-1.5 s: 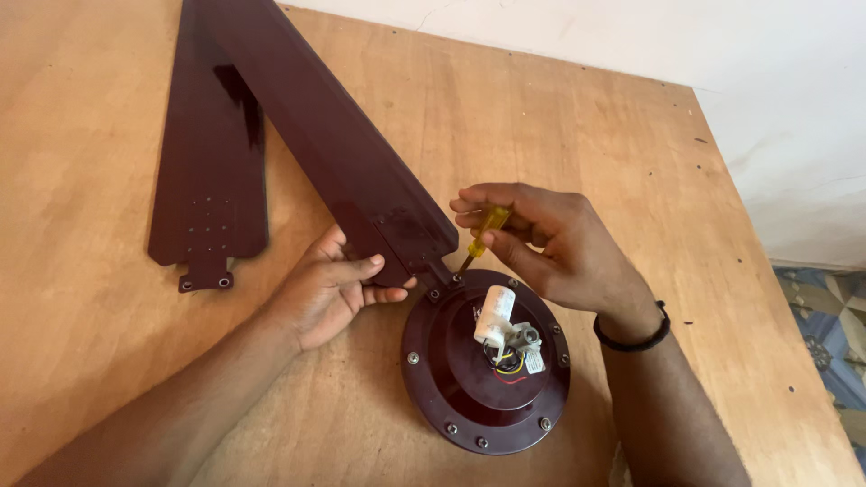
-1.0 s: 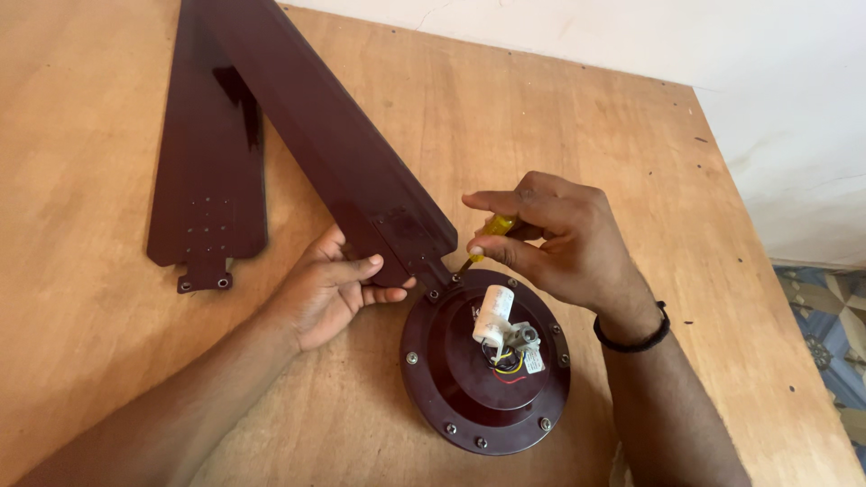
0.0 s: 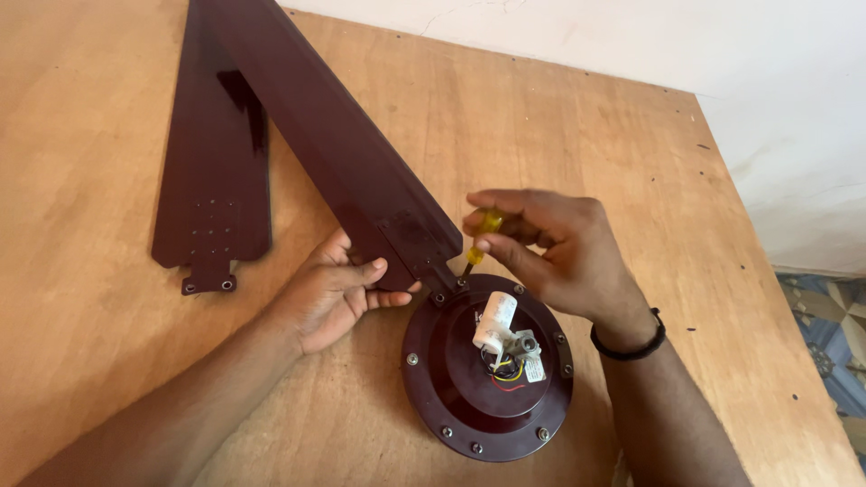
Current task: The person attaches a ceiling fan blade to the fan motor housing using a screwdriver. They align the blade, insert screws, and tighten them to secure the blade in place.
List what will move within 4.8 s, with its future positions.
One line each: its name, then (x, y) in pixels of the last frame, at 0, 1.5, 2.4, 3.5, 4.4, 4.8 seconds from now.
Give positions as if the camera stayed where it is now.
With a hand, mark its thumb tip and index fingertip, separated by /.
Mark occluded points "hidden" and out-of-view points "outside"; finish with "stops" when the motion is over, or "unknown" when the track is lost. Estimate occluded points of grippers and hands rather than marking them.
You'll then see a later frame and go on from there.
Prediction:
yellow screwdriver: (479, 245) (482, 249) (478, 247) (481, 249) (479, 248) (493, 227)
right hand: (482, 239)/(474, 194) (501, 242)/(473, 206) (475, 251)/(471, 199) (469, 262)/(469, 218) (481, 248)/(467, 206) (492, 228)/(500, 144)

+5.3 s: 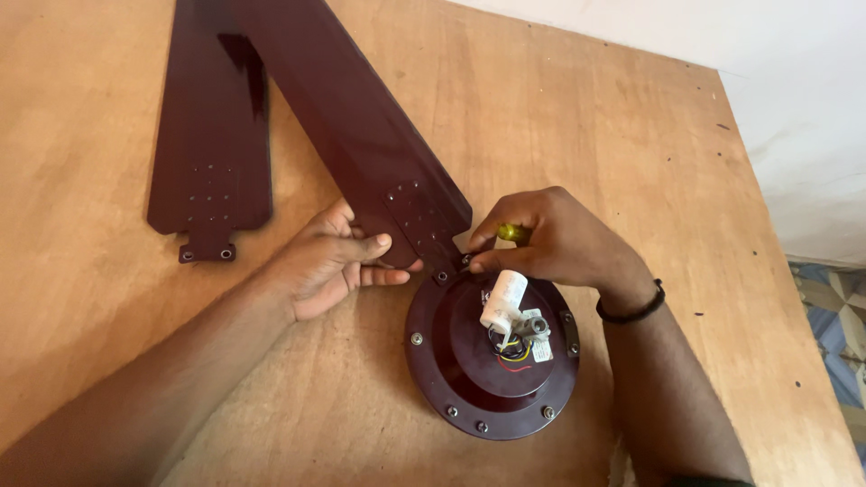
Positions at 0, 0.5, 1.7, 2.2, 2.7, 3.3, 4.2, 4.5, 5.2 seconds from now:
yellow screwdriver: (511, 234) (502, 238) (496, 243) (503, 245) (505, 249) (511, 243) (559, 190) (554, 179) (529, 192)
small metal screw: (465, 261) (465, 259) (466, 259) (467, 260) (470, 262) (467, 259) (523, 213) stops
right hand: (476, 266)/(473, 247) (478, 272)/(465, 251) (472, 270)/(461, 257) (477, 275)/(459, 252) (477, 269)/(455, 262) (476, 261)/(463, 256) (549, 204)/(536, 187) (559, 193)/(550, 162) (551, 157)/(547, 140)

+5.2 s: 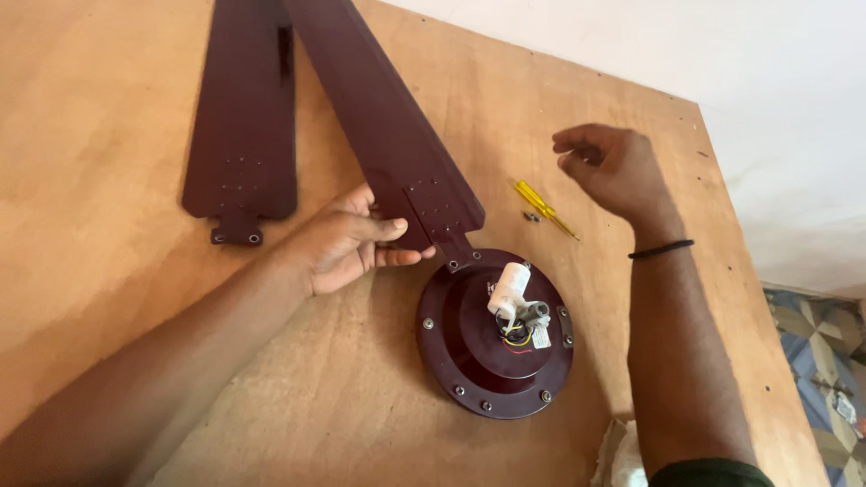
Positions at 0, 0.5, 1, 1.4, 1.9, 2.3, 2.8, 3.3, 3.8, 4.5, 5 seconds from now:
maroon fan blade: (374, 108) (308, 41) (254, 77) (250, 77) (242, 85) (248, 93) (266, 66) stops
round maroon fan motor housing: (495, 334) (495, 334) (495, 334) (495, 334) (495, 334) (495, 334) (495, 334) (495, 324) (508, 316) stops
small metal screw: (536, 218) (536, 218) (536, 218) (536, 218) (536, 218) (536, 218) (536, 218) (536, 218) (555, 199) (550, 203) (549, 207)
left hand: (404, 221)/(414, 196) (270, 145)/(286, 134) (234, 172)/(223, 173) (232, 177)/(223, 178) (212, 154)/(196, 177) (199, 141)/(179, 166) (326, 172)/(326, 183) (445, 232)/(438, 234) (455, 244)/(451, 242) stops
right hand: (566, 160)/(562, 144) (368, 119)/(366, 134) (305, 148)/(323, 166) (311, 159)/(316, 151) (314, 172)/(308, 129) (336, 148)/(329, 101) (560, 145)/(551, 96) (599, 163)/(589, 130) (550, 207)/(547, 198) (551, 208)/(548, 205) (552, 211)/(546, 205)

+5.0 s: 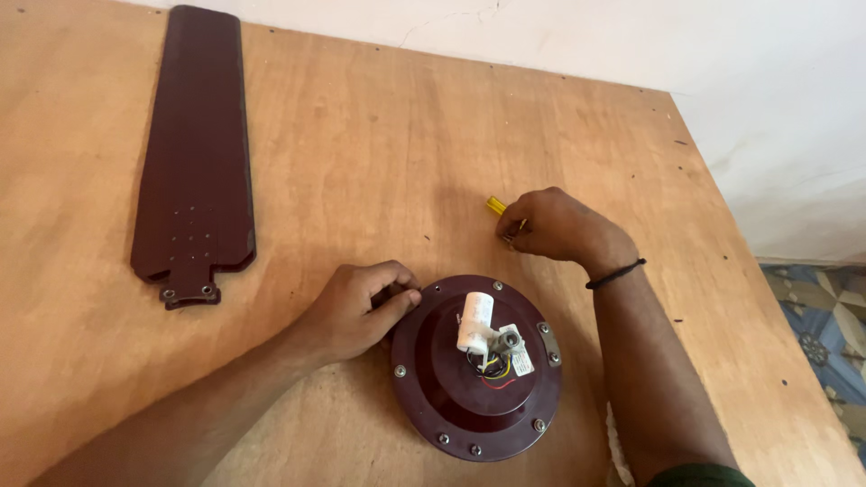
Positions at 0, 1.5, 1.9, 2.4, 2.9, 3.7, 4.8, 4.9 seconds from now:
small metal screw: (509, 241) (443, 287) (443, 287) hidden hidden hidden (446, 271) (447, 272)
left hand: (413, 297)/(413, 294) (428, 319)/(429, 303) (426, 306)/(425, 309) (423, 299)/(423, 295) (419, 301)/(421, 295) (420, 304)/(422, 296) (412, 309)/(424, 293) (413, 311)/(424, 294)
right hand: (514, 244)/(507, 238) (459, 284)/(447, 279) (453, 286)/(441, 284) (450, 278)/(442, 268) (444, 282)/(451, 268) (444, 280)/(462, 268) (457, 273)/(441, 261) (456, 275)/(446, 268)

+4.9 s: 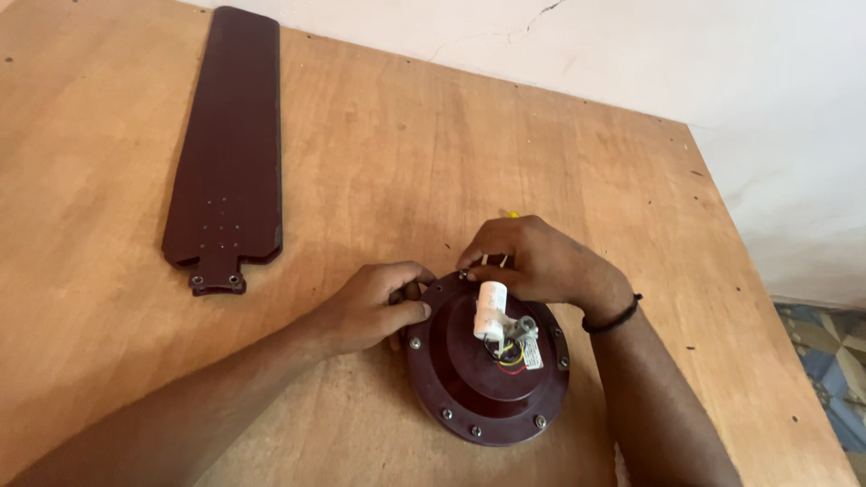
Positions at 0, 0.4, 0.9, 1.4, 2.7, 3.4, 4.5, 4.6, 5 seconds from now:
small metal screw: (463, 275) (459, 273) (467, 271) hidden (492, 275) stops
right hand: (472, 278)/(463, 270) (470, 285)/(472, 274) (474, 286)/(463, 266) (468, 281)/(470, 268) (514, 242)/(508, 233) (482, 269)/(469, 264) (472, 283)/(468, 271) stops

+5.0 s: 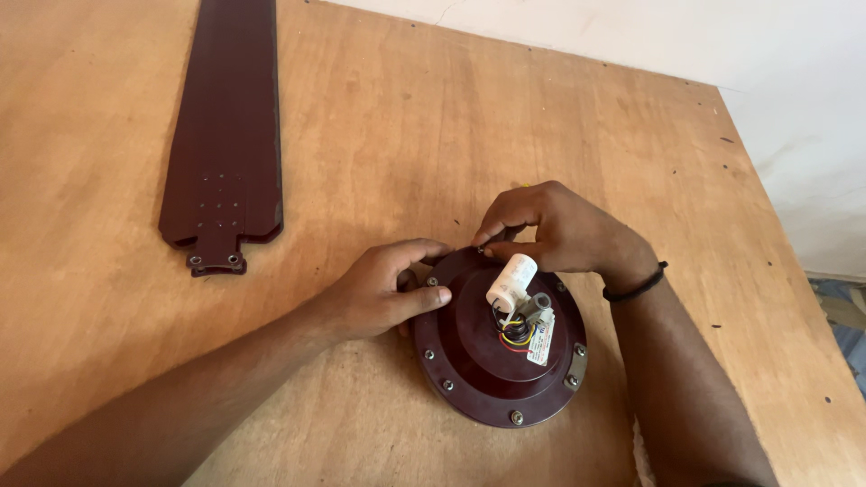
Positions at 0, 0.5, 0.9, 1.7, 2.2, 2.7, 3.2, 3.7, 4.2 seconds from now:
yellow screwdriver: hidden hidden hidden hidden hidden (549, 200) (511, 190) (543, 220) (531, 235)
right hand: (492, 257)/(482, 245) (494, 257)/(484, 246) (491, 261)/(482, 248) (493, 257)/(486, 243) (497, 240)/(504, 230) (559, 215)/(549, 187) (510, 206)/(508, 129) (541, 231)/(524, 170) (529, 250)/(514, 198)

